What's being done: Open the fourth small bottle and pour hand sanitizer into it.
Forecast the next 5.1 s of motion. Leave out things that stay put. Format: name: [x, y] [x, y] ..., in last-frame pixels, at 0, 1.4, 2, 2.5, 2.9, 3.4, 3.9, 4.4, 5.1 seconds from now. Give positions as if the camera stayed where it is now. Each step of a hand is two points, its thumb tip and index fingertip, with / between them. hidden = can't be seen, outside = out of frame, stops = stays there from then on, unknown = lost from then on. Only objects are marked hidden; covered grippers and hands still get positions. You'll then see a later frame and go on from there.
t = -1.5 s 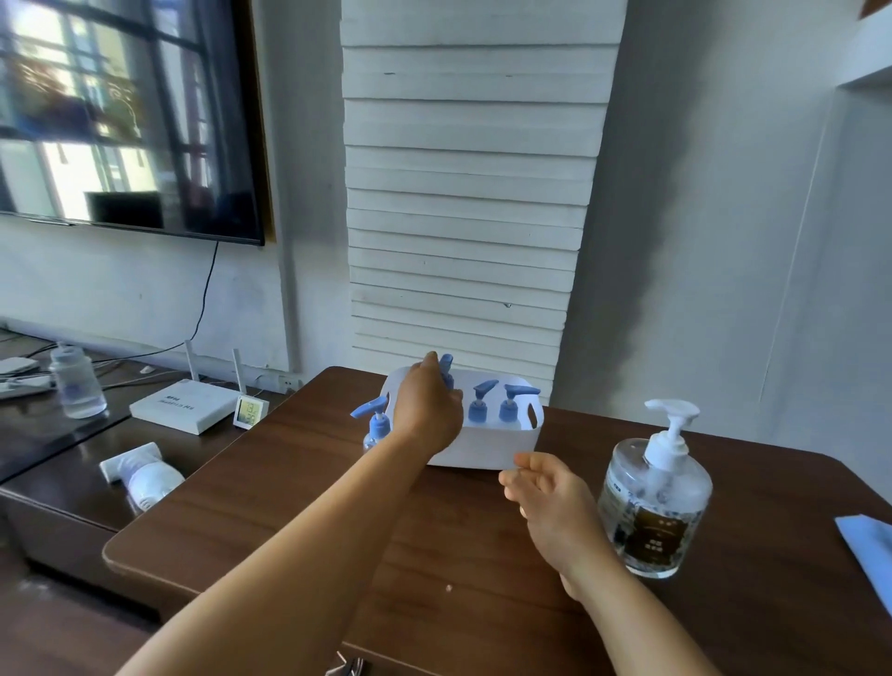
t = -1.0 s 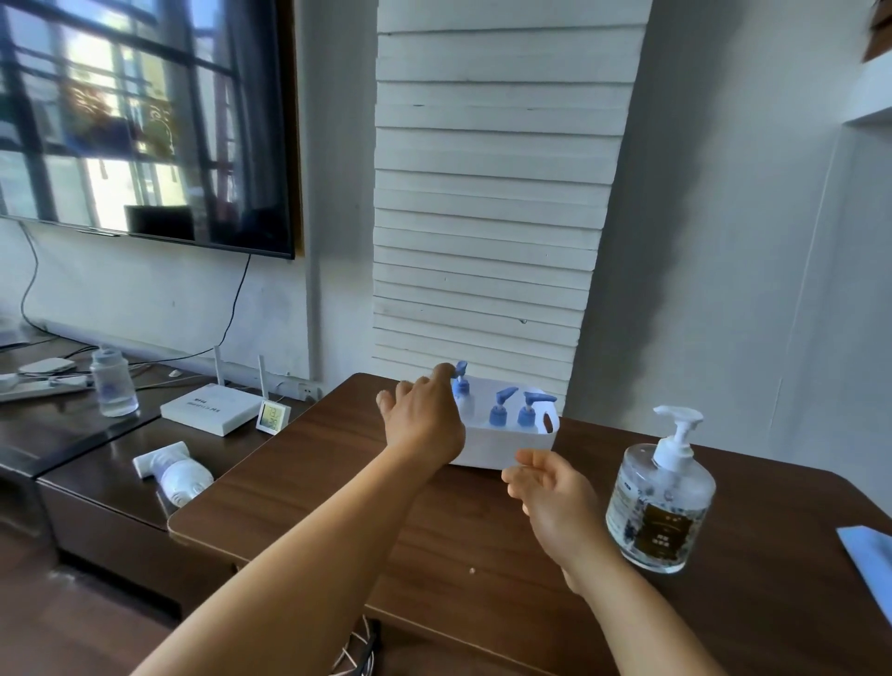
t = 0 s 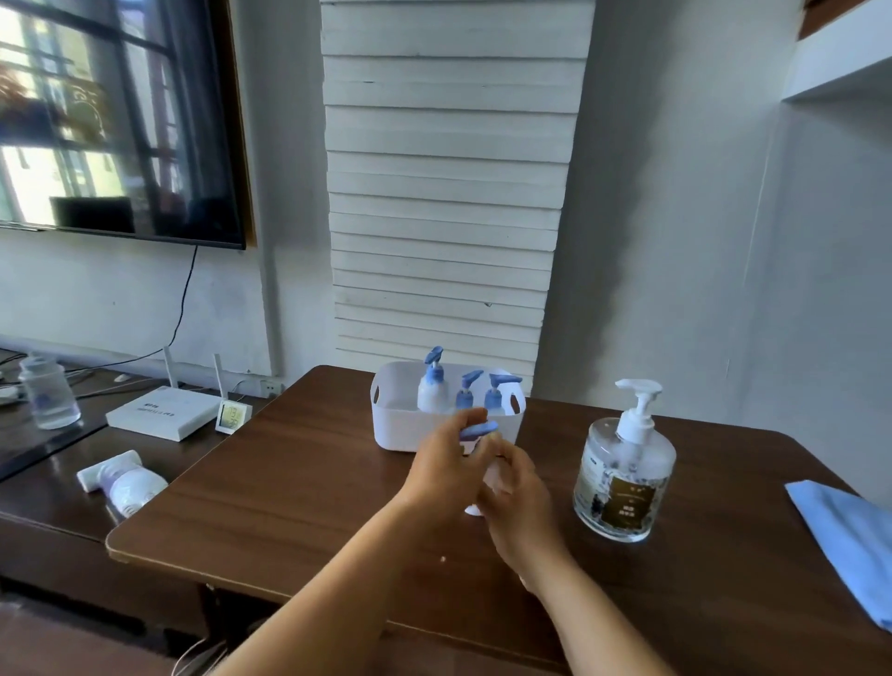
small clear bottle: [482, 488] [481, 481] [484, 475] [488, 472] [509, 470] [516, 455] [532, 435] [594, 414] [578, 396]
blue pump cap with tube: [475, 433] [455, 434] [472, 425] [467, 420] [405, 406] [486, 475] [524, 492] stops
left hand: [496, 433]/[491, 408] [484, 452]/[473, 434] [479, 440]/[483, 441] [477, 435]/[484, 436] [431, 409]/[428, 406] [490, 478]/[489, 485] [539, 445]/[540, 411] [628, 431]/[605, 389] [605, 405]/[584, 366]
right hand: [458, 470]/[475, 442] [453, 480]/[471, 459] [455, 477]/[475, 457] [458, 473]/[474, 452] [479, 468]/[498, 446] [499, 447]/[521, 426] [549, 417]/[524, 415] [693, 369]/[676, 384] [644, 359]/[638, 381]

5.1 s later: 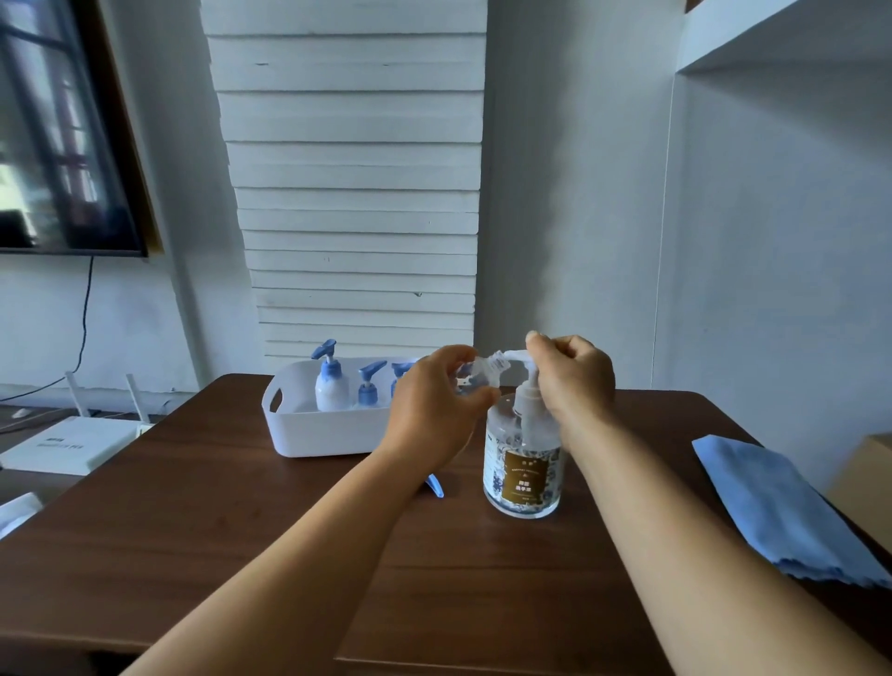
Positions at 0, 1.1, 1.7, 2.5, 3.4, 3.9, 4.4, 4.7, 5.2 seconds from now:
left hand: [495, 383]/[476, 345] [502, 392]/[491, 350] [501, 384]/[493, 339] [504, 389]/[496, 344] [504, 387]/[491, 342] [507, 387]/[493, 340] [504, 396]/[491, 349] [504, 397]/[491, 351] [503, 387]/[490, 342]
right hand: [535, 332]/[532, 355] [527, 343]/[537, 370] [528, 333]/[541, 360] [530, 342]/[538, 368] [527, 336]/[536, 362] [530, 337]/[539, 362] [525, 345]/[537, 373] [527, 347]/[536, 376] [527, 331]/[538, 359]

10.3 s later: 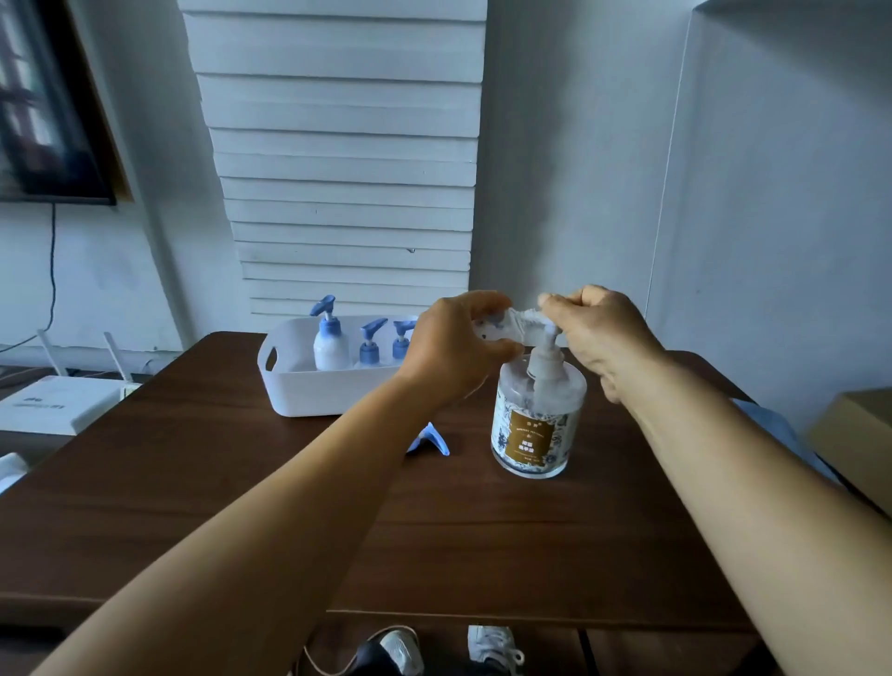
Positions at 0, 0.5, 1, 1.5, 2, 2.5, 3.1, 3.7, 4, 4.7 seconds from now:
right hand: [544, 288]/[558, 314] [541, 306]/[547, 335] [540, 290]/[552, 319] [546, 293]/[549, 320] [541, 306]/[550, 338] [541, 290]/[552, 321] [543, 303]/[547, 335] [544, 288]/[552, 318] [539, 291]/[547, 323] [538, 298]/[539, 332]

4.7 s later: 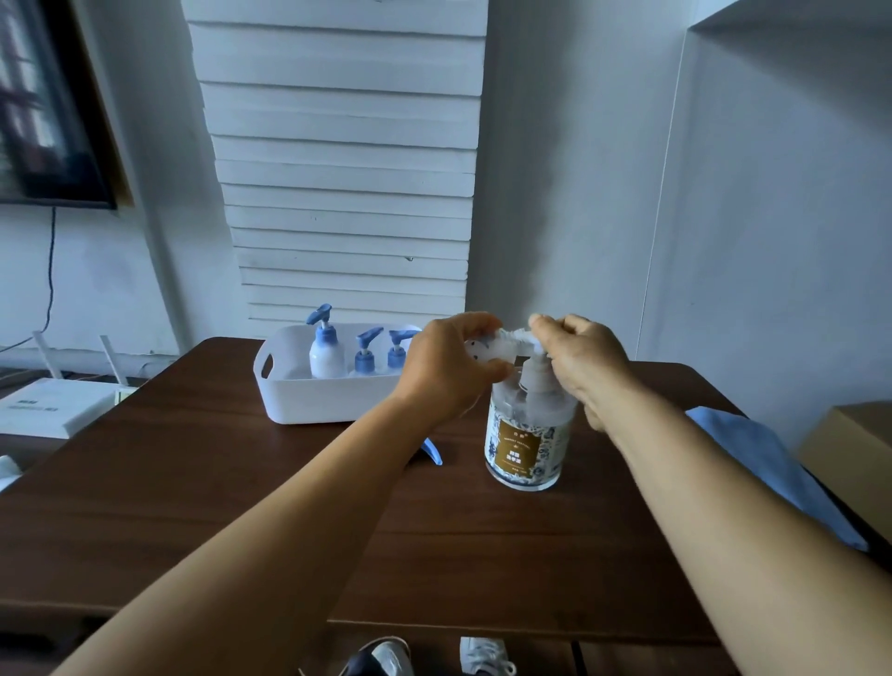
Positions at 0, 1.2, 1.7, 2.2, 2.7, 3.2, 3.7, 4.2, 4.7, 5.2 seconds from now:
right hand: [532, 311]/[533, 343] [538, 301]/[545, 332] [541, 308]/[548, 340] [536, 318]/[543, 349] [537, 303]/[552, 334] [542, 307]/[554, 340] [535, 315]/[549, 349] [541, 301]/[554, 335] [542, 310]/[550, 344] [540, 318]/[545, 349]

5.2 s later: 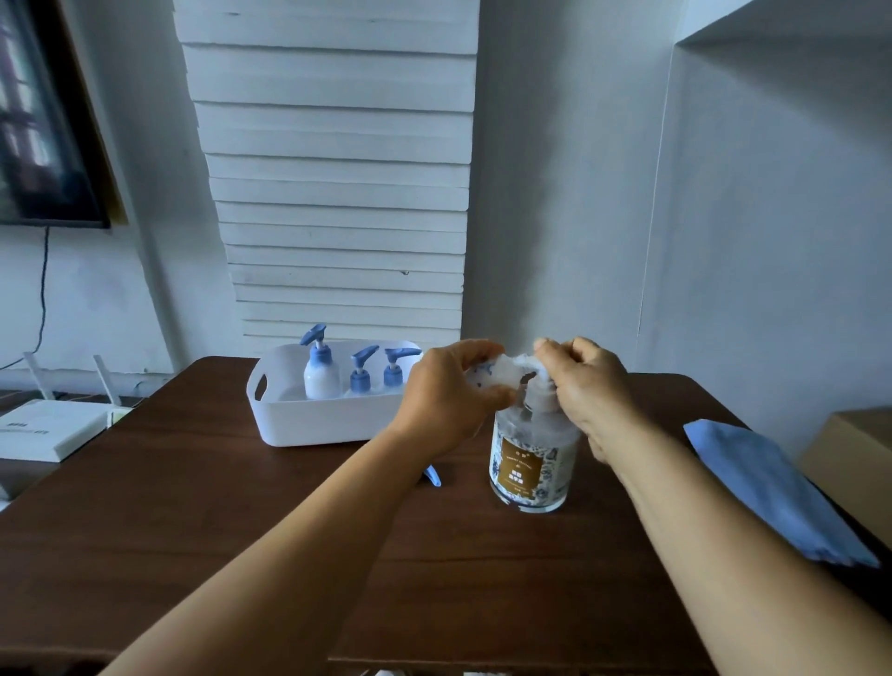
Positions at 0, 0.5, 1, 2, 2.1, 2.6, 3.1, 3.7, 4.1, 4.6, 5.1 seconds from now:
left hand: [520, 393]/[502, 345] [517, 384]/[504, 335] [516, 380]/[503, 331] [519, 391]/[503, 345] [520, 385]/[504, 339] [521, 379]/[507, 335] [520, 389]/[504, 345] [522, 384]/[505, 337] [521, 382]/[506, 337] [525, 396]/[508, 359] [517, 384]/[511, 366]
right hand: [537, 334]/[543, 366] [540, 329]/[552, 362] [540, 321]/[559, 354] [538, 336]/[553, 369] [538, 326]/[554, 358] [541, 323]/[557, 357] [542, 334]/[553, 369] [542, 325]/[558, 358] [543, 324]/[555, 356] [547, 329]/[551, 368] [552, 319]/[549, 363]

